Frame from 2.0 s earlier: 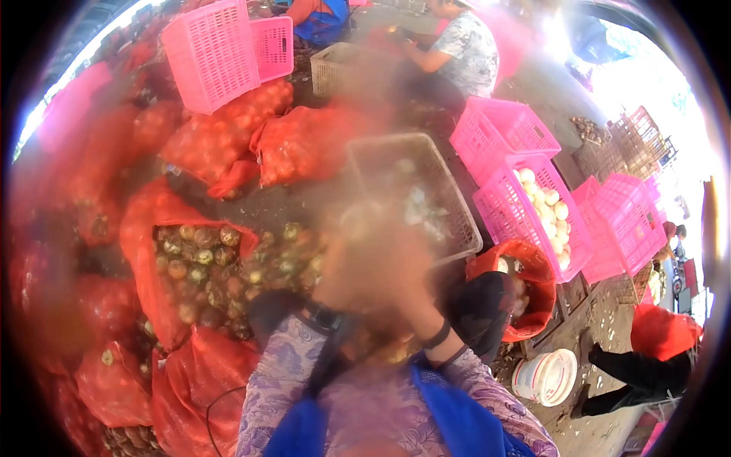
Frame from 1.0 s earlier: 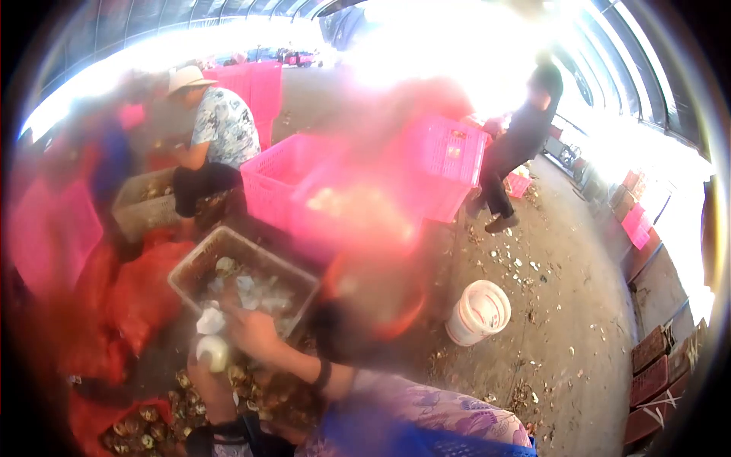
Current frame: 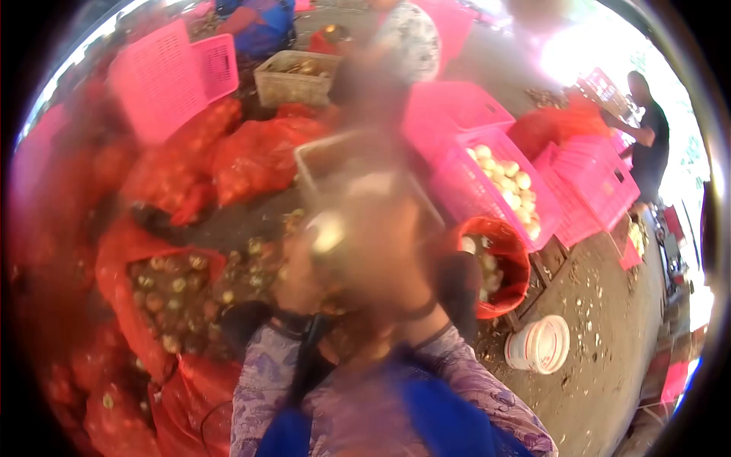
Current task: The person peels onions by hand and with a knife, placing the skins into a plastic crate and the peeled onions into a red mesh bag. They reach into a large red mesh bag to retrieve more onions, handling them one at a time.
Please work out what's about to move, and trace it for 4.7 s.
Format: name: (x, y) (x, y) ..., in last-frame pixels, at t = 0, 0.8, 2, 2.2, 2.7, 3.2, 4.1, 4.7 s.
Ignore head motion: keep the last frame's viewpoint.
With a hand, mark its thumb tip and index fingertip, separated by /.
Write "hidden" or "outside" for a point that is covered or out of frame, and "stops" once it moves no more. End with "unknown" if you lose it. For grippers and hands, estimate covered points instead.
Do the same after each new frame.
small peeled onion: (327, 232) (331, 239) (503, 217) (527, 265) hidden hidden hidden hidden
curved peeling knife: (371, 202) (367, 220) hidden hidden (386, 199) (376, 193) (369, 213) (370, 211)
open red mesh onion sack: (154, 288) (154, 288) (154, 288) (154, 288) (154, 288) (145, 343) (130, 376) (156, 345)
left hand: (311, 226)/(325, 211) (333, 233)/(329, 213) (471, 214)/(462, 186) (448, 211)/(441, 187) (176, 385)/(172, 381) (262, 383)/(257, 380) (227, 408)/(225, 407) (176, 419)/(178, 419)
right hand: (351, 208)/(361, 192) (354, 224)/(351, 209) (365, 215)/(371, 200) (361, 219)/(363, 205) (363, 214)/(365, 208) (364, 220)/(364, 209) (353, 225)/(352, 215) (351, 227)/(351, 217)

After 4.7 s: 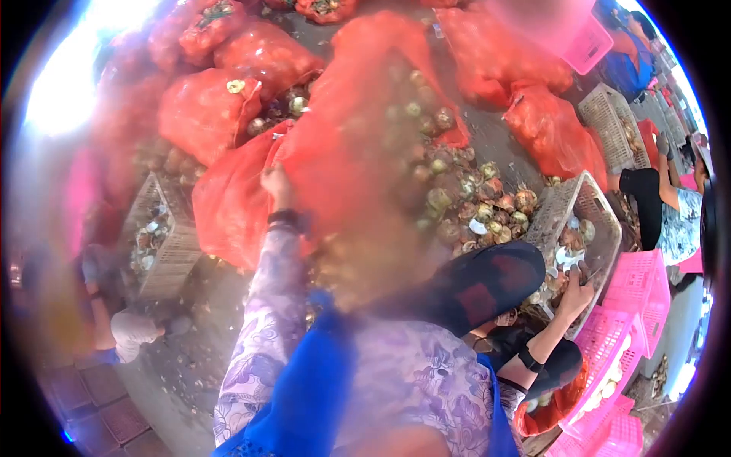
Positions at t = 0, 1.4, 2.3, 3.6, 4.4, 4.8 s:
curved peeling knife: (592, 278) (592, 254) (575, 248) (573, 247) (605, 258) (620, 299)
large yellow onion: hidden hidden hidden hidden (607, 206) (628, 260)
open red mesh onion sack: (371, 114) (375, 88) stops
left hand: (278, 163)/(278, 165) (390, 94)/(388, 85) (380, 79)/(383, 68) (396, 107)/(378, 87) (611, 218)/(618, 197) (633, 263)/(635, 256)
right hand: (575, 267)/(580, 261) (577, 248)/(581, 243) (564, 241)/(569, 239) (562, 241)/(566, 238) (594, 269)/(593, 257) (602, 327)/(614, 304)

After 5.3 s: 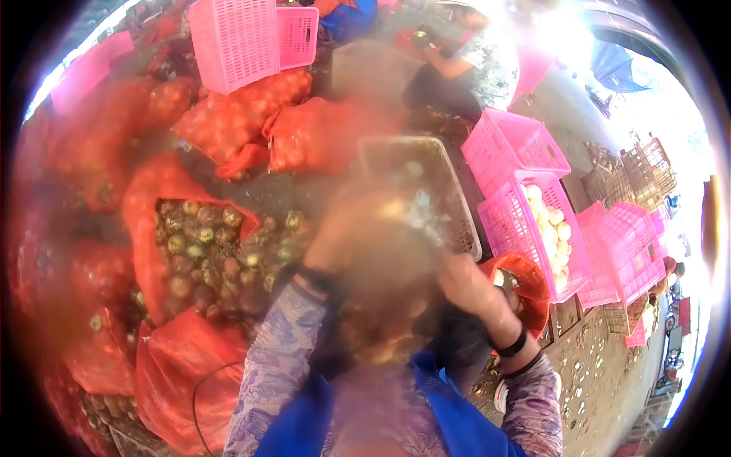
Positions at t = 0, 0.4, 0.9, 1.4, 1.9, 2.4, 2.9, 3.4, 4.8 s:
curved peeling knife: (429, 238) hidden hidden hidden (449, 217) (466, 216) (523, 213) hidden hidden
large yellow onion: (391, 213) (396, 202) (386, 212) (373, 213) (391, 214) (390, 219) (360, 193) (376, 205) (361, 202)
left hand: (392, 192)/(403, 190) (380, 179)/(398, 178) (389, 220)/(386, 198) (379, 202)/(375, 191) (385, 236)/(391, 191) (393, 247)/(395, 201) (343, 199)/(354, 188) (360, 193)/(373, 185) (363, 212)/(358, 188)
right hand: (438, 275)/(425, 254) (389, 282)/(386, 274) (403, 274)/(403, 260) (365, 247)/(374, 234) (404, 216)/(415, 202) (420, 239)/(421, 229) (480, 210)/(492, 201) (384, 240)/(394, 225) (402, 247)/(409, 233)

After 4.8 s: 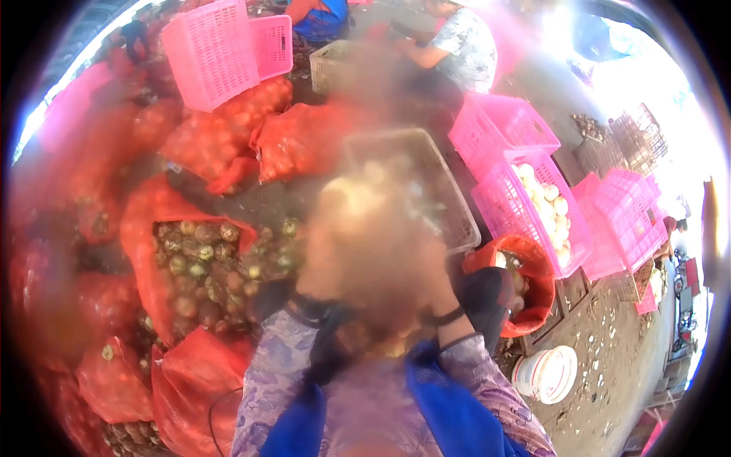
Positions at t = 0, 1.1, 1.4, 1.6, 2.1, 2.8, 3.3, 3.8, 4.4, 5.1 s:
curved peeling knife: hidden hidden hidden (430, 211) (432, 215) (437, 221) (442, 211) (446, 203) hidden hidden
large yellow onion: (351, 201) (374, 217) (374, 222) (366, 224) (365, 218) (373, 231) (379, 232) (380, 238) (376, 230) (367, 212)
left hand: (354, 210)/(347, 187) (364, 224)/(369, 195) (367, 243)/(375, 198) (361, 240)/(357, 197) (349, 234)/(352, 200) (369, 246)/(366, 207) (381, 246)/(385, 210) (380, 243)/(390, 206) (379, 234)/(384, 207) (339, 225)/(359, 208)
right hand: (399, 240)/(404, 225) (387, 236)/(391, 215) (413, 222)/(414, 198) (413, 231)/(418, 199) (405, 268)/(412, 227) (411, 245)/(416, 205) (393, 248)/(402, 224) (441, 221)/(446, 194) (396, 247)/(400, 214) (402, 265)/(406, 233)

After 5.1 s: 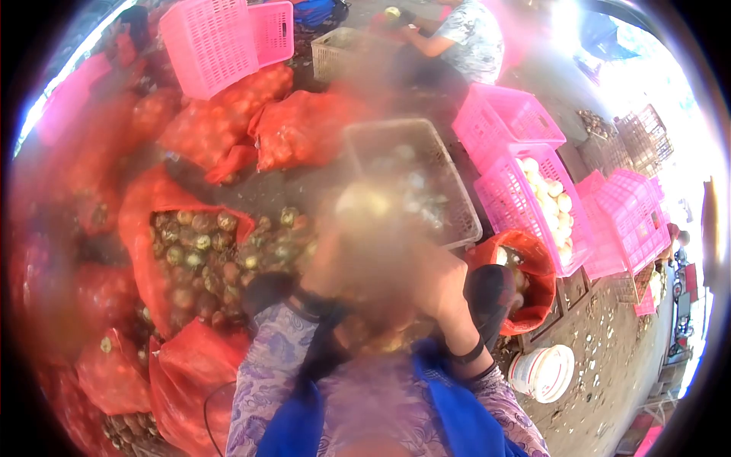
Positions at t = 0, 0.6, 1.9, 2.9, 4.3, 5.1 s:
large yellow onion: (364, 206) (359, 210) (353, 217) (372, 220) (376, 220) (372, 210)
left hand: (335, 219)/(356, 200) (360, 220)/(356, 190) (349, 229)/(352, 190) (371, 233)/(385, 196) (375, 235)/(375, 194) (382, 224)/(376, 193)
right hand: (400, 262)/(406, 228) (404, 262)/(407, 228) (411, 248)/(412, 230) (425, 205)/(424, 205) (386, 230)/(395, 207) (382, 234)/(388, 225)

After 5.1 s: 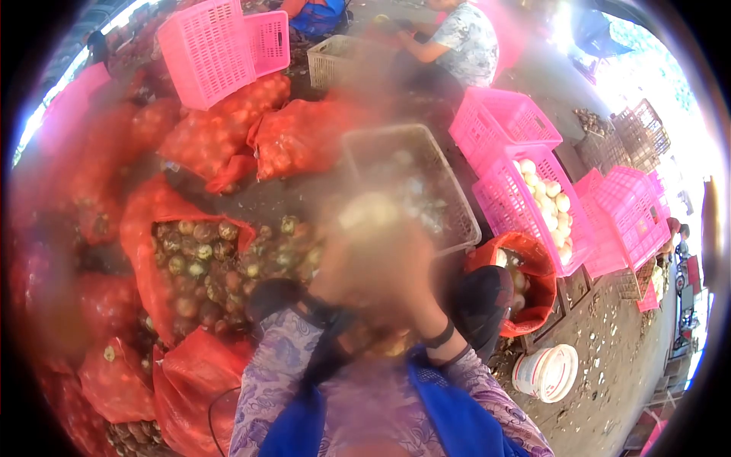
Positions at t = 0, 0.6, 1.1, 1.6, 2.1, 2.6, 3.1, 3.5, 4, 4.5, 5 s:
curved peeling knife: hidden hidden (463, 198) (432, 206) (452, 198) (464, 191) (439, 187) (526, 185) (414, 204) (437, 195) hidden
large yellow onion: (369, 217) (377, 220) (387, 213) (371, 219) (380, 212) (360, 213) (365, 213) (355, 209) (359, 217) (367, 232) (398, 225)
left hand: (380, 230)/(373, 200) (373, 234)/(381, 199) (393, 236)/(389, 212) (398, 235)/(393, 203) (343, 209)/(373, 192) (323, 207)/(349, 189) (354, 220)/(359, 196) (324, 212)/(341, 192) (348, 232)/(357, 205) (331, 217)/(362, 201) (416, 243)/(395, 204)
right hand: (381, 240)/(386, 231) (406, 219)/(409, 204) (419, 220)/(423, 223) (387, 227)/(397, 213) (412, 228)/(397, 226) (447, 193)/(429, 200) (415, 202)/(414, 199) (479, 193)/(483, 197) (401, 226)/(408, 196) (408, 205)/(412, 201) (438, 222)/(441, 210)

